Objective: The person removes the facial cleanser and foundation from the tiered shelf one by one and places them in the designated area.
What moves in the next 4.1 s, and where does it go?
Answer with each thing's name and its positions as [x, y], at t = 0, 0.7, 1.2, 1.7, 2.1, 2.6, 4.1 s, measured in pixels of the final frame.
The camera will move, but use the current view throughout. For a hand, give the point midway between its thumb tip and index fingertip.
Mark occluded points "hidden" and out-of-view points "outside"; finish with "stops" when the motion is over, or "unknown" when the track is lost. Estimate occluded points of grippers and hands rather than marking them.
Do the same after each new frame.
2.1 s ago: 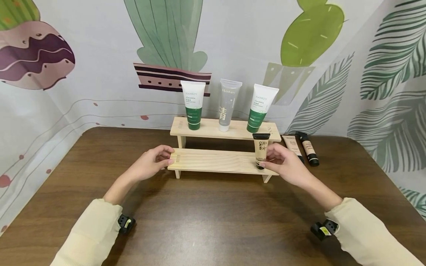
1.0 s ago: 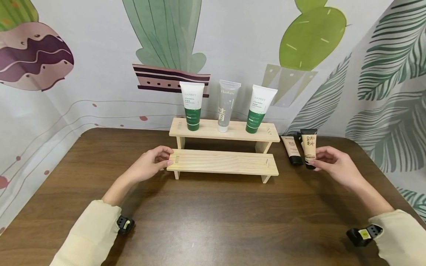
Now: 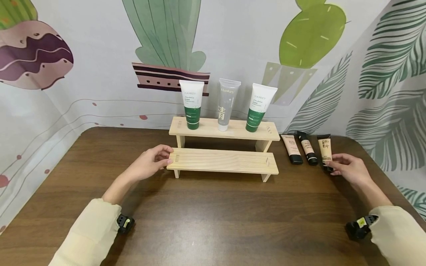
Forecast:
small beige foundation tube with black cap: [326, 151] [320, 152] [319, 151] [322, 151] [317, 151] stops

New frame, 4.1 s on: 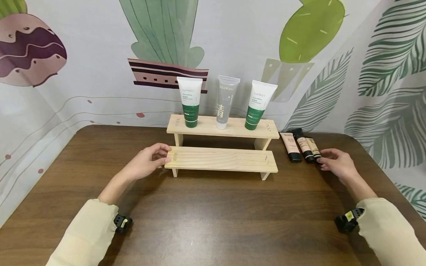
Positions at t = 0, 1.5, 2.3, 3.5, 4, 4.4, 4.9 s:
right hand: [322, 156] [330, 155] [327, 148] [262, 145] [235, 143] [216, 139] [201, 125]

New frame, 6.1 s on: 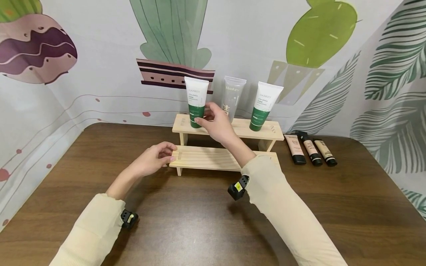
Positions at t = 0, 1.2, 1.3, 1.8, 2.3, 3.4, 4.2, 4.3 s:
white and green cleanser tube: [196, 102] [203, 120] [205, 121] [218, 124] [238, 128] [283, 136] [310, 159] [311, 164]
right hand: [198, 112] [205, 131] [207, 132] [221, 135] [240, 139] [286, 147] [314, 169] [315, 175]

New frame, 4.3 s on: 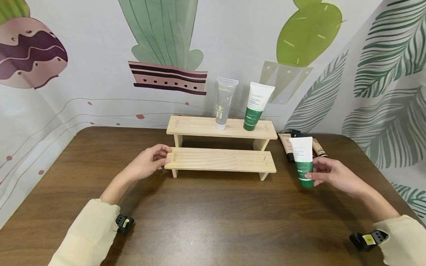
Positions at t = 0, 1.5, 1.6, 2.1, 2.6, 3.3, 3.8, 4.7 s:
white and green cleanser tube: [304, 162] [306, 179] [306, 179] [307, 182] [309, 184] [305, 185] stops
right hand: [308, 173] [316, 187] [316, 188] [317, 188] [319, 186] [316, 186] [316, 186] [319, 172]

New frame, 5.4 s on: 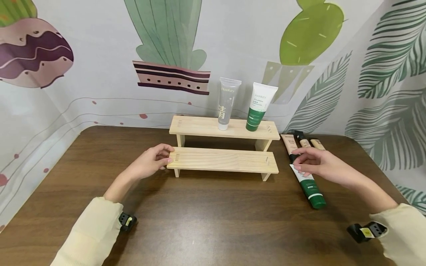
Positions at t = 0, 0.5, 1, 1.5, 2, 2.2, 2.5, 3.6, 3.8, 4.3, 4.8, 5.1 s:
translucent grey cleanser tube: [227, 103] [227, 103] [227, 103] [227, 103] [227, 103] [227, 103] [227, 103] [227, 105] [228, 106] [232, 113] [239, 126] [251, 136]
right hand: [295, 161] [274, 151] [257, 141] [241, 130] [232, 122] [231, 120] [229, 118] [228, 117] [229, 118] [232, 126] [243, 140] [255, 149]

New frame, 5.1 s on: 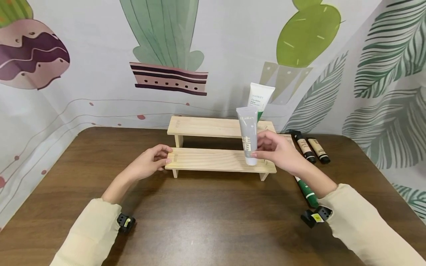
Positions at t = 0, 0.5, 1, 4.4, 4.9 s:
translucent grey cleanser tube: [249, 136] [270, 148] [294, 157] [326, 188] [326, 188]
right hand: [253, 149] [274, 161] [300, 169] [340, 191] [335, 175]

